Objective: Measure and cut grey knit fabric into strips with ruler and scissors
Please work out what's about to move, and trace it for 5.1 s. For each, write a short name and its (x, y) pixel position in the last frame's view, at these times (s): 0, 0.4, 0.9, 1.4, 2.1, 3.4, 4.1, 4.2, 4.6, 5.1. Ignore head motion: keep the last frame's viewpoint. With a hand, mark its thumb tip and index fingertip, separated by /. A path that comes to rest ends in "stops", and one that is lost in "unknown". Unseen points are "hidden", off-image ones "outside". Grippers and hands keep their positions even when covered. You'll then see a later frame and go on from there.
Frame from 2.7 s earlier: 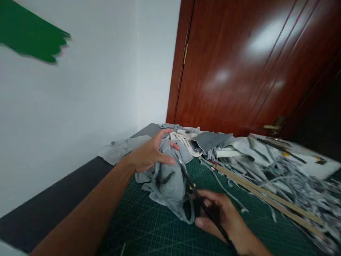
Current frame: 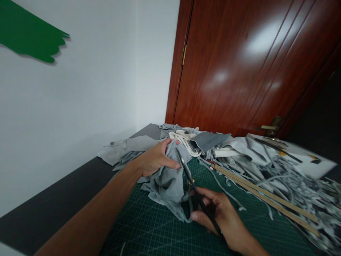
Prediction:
black tailor scissors: (192, 184) (195, 183) (197, 180) (197, 181) (217, 161) (248, 170) (211, 184) (208, 184) (218, 158) (228, 151)
grey knit fabric piece: hidden (172, 185) (172, 181) (172, 183) (179, 189) (174, 173) (173, 192) (172, 194) (170, 189) (183, 173)
right hand: (188, 218)/(187, 200) (189, 215)/(188, 194) (189, 212)/(189, 192) (189, 213)/(188, 195) (205, 176)/(207, 168) (235, 183)/(232, 173) (206, 201)/(211, 194) (202, 200)/(206, 191) (212, 164)/(211, 163) (222, 155)/(218, 153)

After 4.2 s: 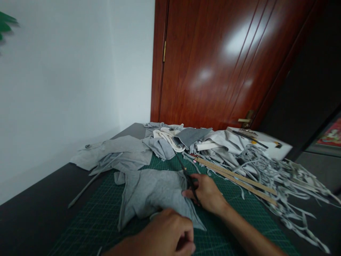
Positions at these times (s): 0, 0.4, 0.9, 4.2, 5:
black tailor scissors: (188, 178) (193, 152) (201, 145) (169, 183) (168, 182)
grey knit fabric piece: (153, 192) (149, 188) (160, 171) (141, 149) (143, 150)
left hand: (191, 251)/(188, 253) (197, 252)/(195, 200) (186, 179)/(187, 180) (154, 145)/(148, 148) (157, 150)/(155, 151)
right hand: (182, 193)/(187, 185) (188, 158)/(188, 158) (195, 149)/(194, 148) (166, 221)/(158, 194) (168, 216)/(160, 195)

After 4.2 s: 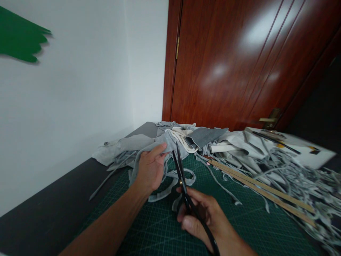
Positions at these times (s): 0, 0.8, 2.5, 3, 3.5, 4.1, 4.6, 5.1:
left hand: (168, 144)/(161, 147) (171, 150)/(168, 150) unknown
right hand: (181, 228)/(172, 196) (183, 222)/(173, 197) (186, 222)/(173, 197) (187, 218)/(175, 197) (188, 219)/(179, 195) (179, 224)/(175, 200) (178, 222)/(175, 200) (186, 226)/(176, 200)

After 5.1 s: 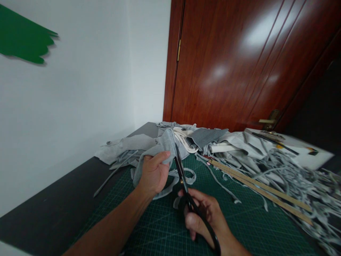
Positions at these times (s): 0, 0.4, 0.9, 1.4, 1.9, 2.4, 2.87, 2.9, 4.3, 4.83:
grey knit fabric piece: (159, 148) (159, 153) (160, 153) (160, 153) (163, 155) (160, 151) (158, 145) (158, 144) (163, 152) (162, 148)
left hand: (172, 151)/(165, 141) (177, 155)/(170, 140) (178, 157)/(172, 144) (178, 158)/(171, 144) (172, 149)/(169, 142) (169, 150)/(160, 139) (171, 156)/(160, 140) (171, 157)/(160, 139) (174, 161)/(164, 153) (173, 168)/(161, 165)
right hand: (188, 220)/(178, 196) (187, 219)/(177, 195) (188, 216)/(180, 193) (183, 216)/(178, 196) (179, 215)/(176, 197) (179, 215)/(175, 198) (176, 217)/(174, 199) (176, 217)/(174, 199) (180, 212)/(177, 194) (180, 213)/(176, 197)

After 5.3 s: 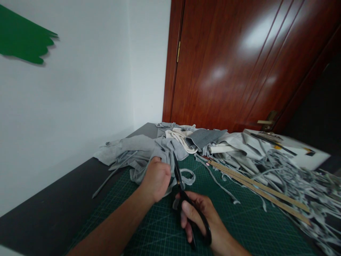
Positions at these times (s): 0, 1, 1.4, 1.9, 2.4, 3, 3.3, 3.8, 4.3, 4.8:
left hand: (172, 170)/(160, 167) (172, 156)/(160, 144) (172, 157)/(161, 145) (177, 162)/(167, 151) (178, 166)/(173, 162) (179, 167)/(174, 169) (179, 167)/(175, 169) (175, 164)/(167, 151) (172, 155)/(165, 144) (175, 162)/(167, 153)
right hand: (181, 203)/(175, 203) (179, 217)/(173, 202) (178, 218)/(172, 200) (180, 215)/(173, 199) (183, 211)/(175, 199) (181, 208)/(175, 199) (180, 208)/(174, 200) (177, 208)/(175, 198) (174, 217)/(173, 200) (178, 216)/(174, 201)

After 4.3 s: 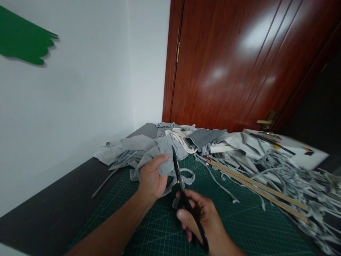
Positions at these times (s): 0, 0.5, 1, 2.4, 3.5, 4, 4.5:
left hand: (171, 155)/(165, 144) (174, 162)/(167, 153) (176, 165)/(172, 151) (178, 166)/(176, 149) (179, 167)/(177, 152) stops
right hand: (174, 216)/(173, 200) (178, 215)/(173, 200) (180, 212)/(176, 198) (182, 209)/(177, 198) (185, 208)/(177, 199) (183, 208)/(176, 199) (178, 208)/(175, 199)

